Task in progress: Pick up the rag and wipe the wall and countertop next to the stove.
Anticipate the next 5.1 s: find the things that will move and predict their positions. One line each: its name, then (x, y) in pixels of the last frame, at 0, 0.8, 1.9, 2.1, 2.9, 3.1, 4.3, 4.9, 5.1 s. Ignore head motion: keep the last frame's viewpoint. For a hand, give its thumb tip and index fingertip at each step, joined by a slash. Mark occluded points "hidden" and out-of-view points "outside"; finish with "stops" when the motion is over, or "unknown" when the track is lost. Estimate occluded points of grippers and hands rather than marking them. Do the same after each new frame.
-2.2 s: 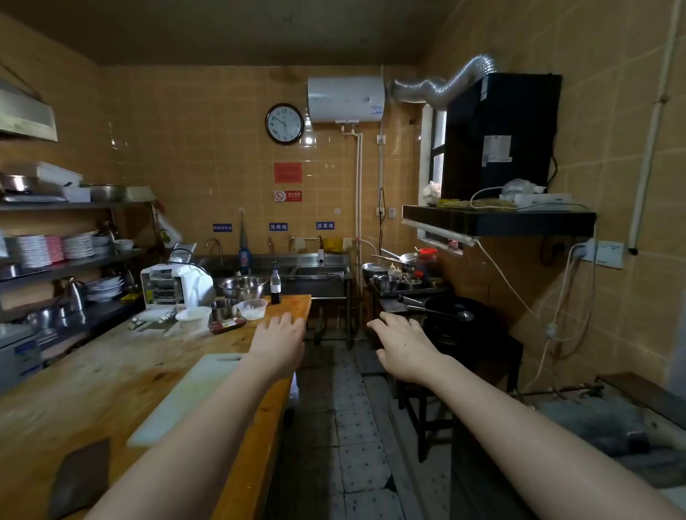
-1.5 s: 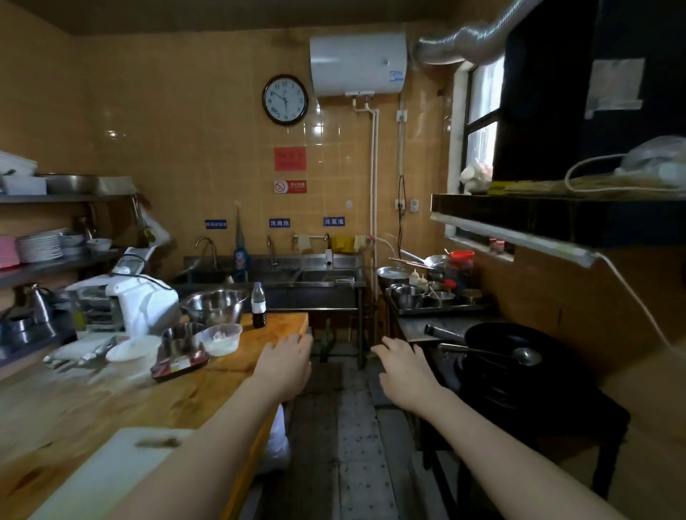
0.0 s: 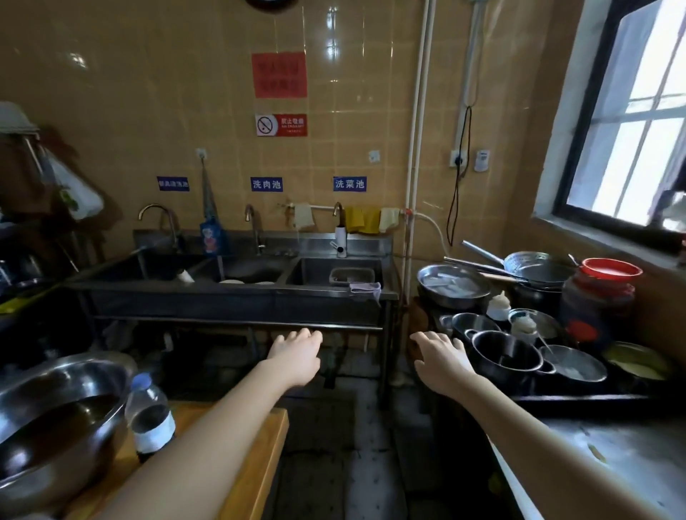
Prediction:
grey cloth rag: (366, 289) (366, 289) (366, 289) (366, 290) (384, 286) (405, 286) (624, 407) outside outside
left hand: (317, 353)/(318, 339) (336, 271)/(336, 268) (329, 275)/(331, 276) (329, 276)/(331, 278) (358, 271)/(360, 273) (378, 275)/(382, 276) (579, 350)/(589, 352) outside outside
right hand: (418, 361)/(413, 336) (399, 275)/(396, 267) (358, 295)/(355, 287) (362, 294)/(355, 286) (388, 278)/(384, 275) (410, 281)/(406, 277) (648, 403)/(646, 395) outside outside

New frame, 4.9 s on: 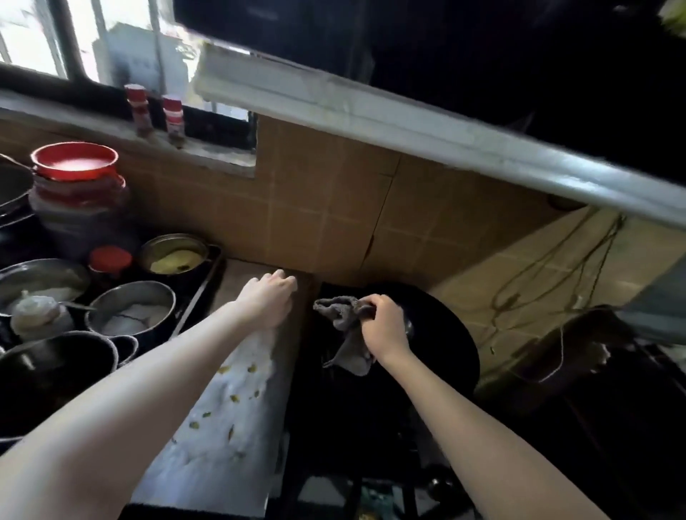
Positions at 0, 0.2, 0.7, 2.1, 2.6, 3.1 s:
grey cloth rag: (346, 328) (365, 306) (377, 271) (385, 166) (341, 174) (354, 207)
left hand: (289, 297)/(292, 289) (293, 293)/(289, 283) (307, 256)/(306, 243) (309, 238)/(304, 225) (299, 247)/(294, 236) (304, 256)/(297, 245)
right hand: (367, 315)/(356, 305) (385, 289)/(379, 281) (396, 259)/(398, 252) (370, 177)/(371, 152) (337, 190)/(332, 174) (355, 218)/(355, 213)

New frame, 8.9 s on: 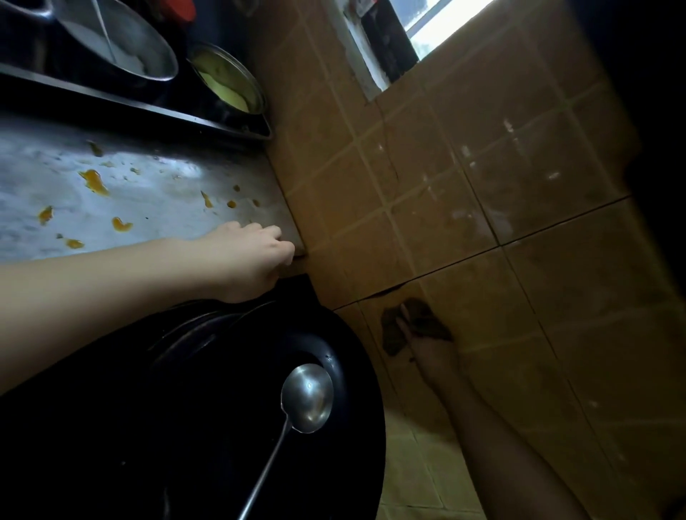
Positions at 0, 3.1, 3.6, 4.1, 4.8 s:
grey cloth rag: (412, 323) (444, 320) (482, 412) (479, 415) outside
left hand: (287, 265)/(295, 253) (366, 324)/(370, 309) (366, 348)/(375, 332) (356, 352)/(367, 329) outside
right hand: (396, 320)/(402, 309) (448, 342)/(450, 304) (468, 426)/(463, 407) (476, 416)/(470, 404) outside

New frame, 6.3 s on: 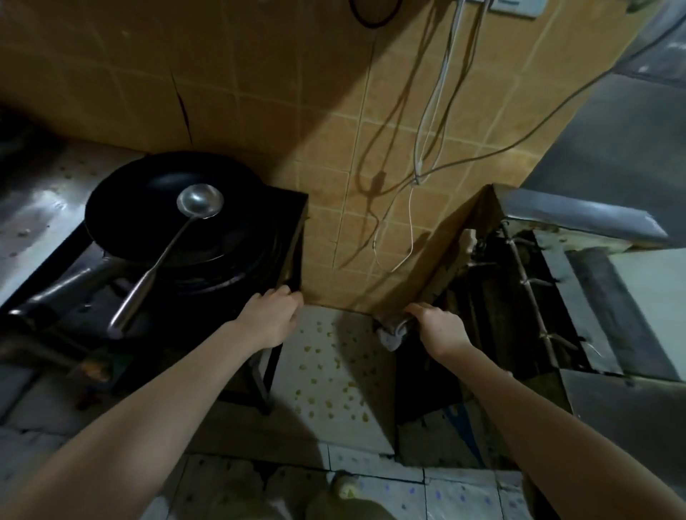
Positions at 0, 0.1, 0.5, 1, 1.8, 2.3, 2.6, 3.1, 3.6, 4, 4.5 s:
grey cloth rag: (392, 330) (392, 334) (376, 339) (360, 361) (342, 347) (326, 322) (319, 316) (332, 322) (370, 334) (332, 327) (320, 340)
left hand: (295, 311)/(301, 305) (300, 316)/(303, 311) (315, 320)/(319, 310) (323, 342)/(326, 333) (312, 351)/(315, 339) (297, 343)/(297, 330) (307, 347)/(307, 336) (310, 351)/(310, 343) (312, 353)/(312, 346) (302, 357)/(302, 347) (298, 360)/(298, 351)
right hand: (423, 321)/(402, 310) (422, 323)/(400, 312) (403, 327)/(385, 317) (378, 358)/(371, 356) (349, 347)/(347, 342) (335, 322)/(331, 317) (329, 315)/(326, 311) (336, 333)/(330, 322) (367, 341)/(368, 330) (332, 336)/(327, 324) (323, 348)/(316, 342)

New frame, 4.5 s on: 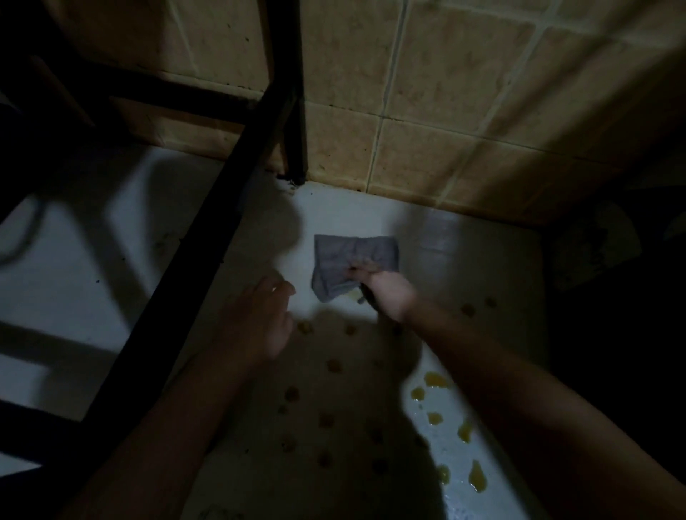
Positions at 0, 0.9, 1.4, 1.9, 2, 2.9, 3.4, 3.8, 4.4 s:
grey cloth rag: (352, 264) (433, 313) (335, 338) (427, 359) (452, 365) (379, 399) (302, 437) (363, 451) (474, 484)
left hand: (289, 311)/(293, 287) (294, 361)/(307, 344) (270, 388)/(278, 370) (303, 398)/(314, 382) (314, 399)/(324, 382) (276, 448)/(287, 432) (234, 470)/(246, 446) (267, 455)/(278, 440) (310, 445)/(318, 431)
right hand: (359, 284)/(342, 269) (427, 331)/(422, 300) (352, 362)/(326, 346) (430, 388)/(416, 362) (456, 392)/(440, 364) (374, 442)/(362, 395) (325, 463)/(300, 453) (381, 466)/(366, 455) (482, 519)/(461, 485)

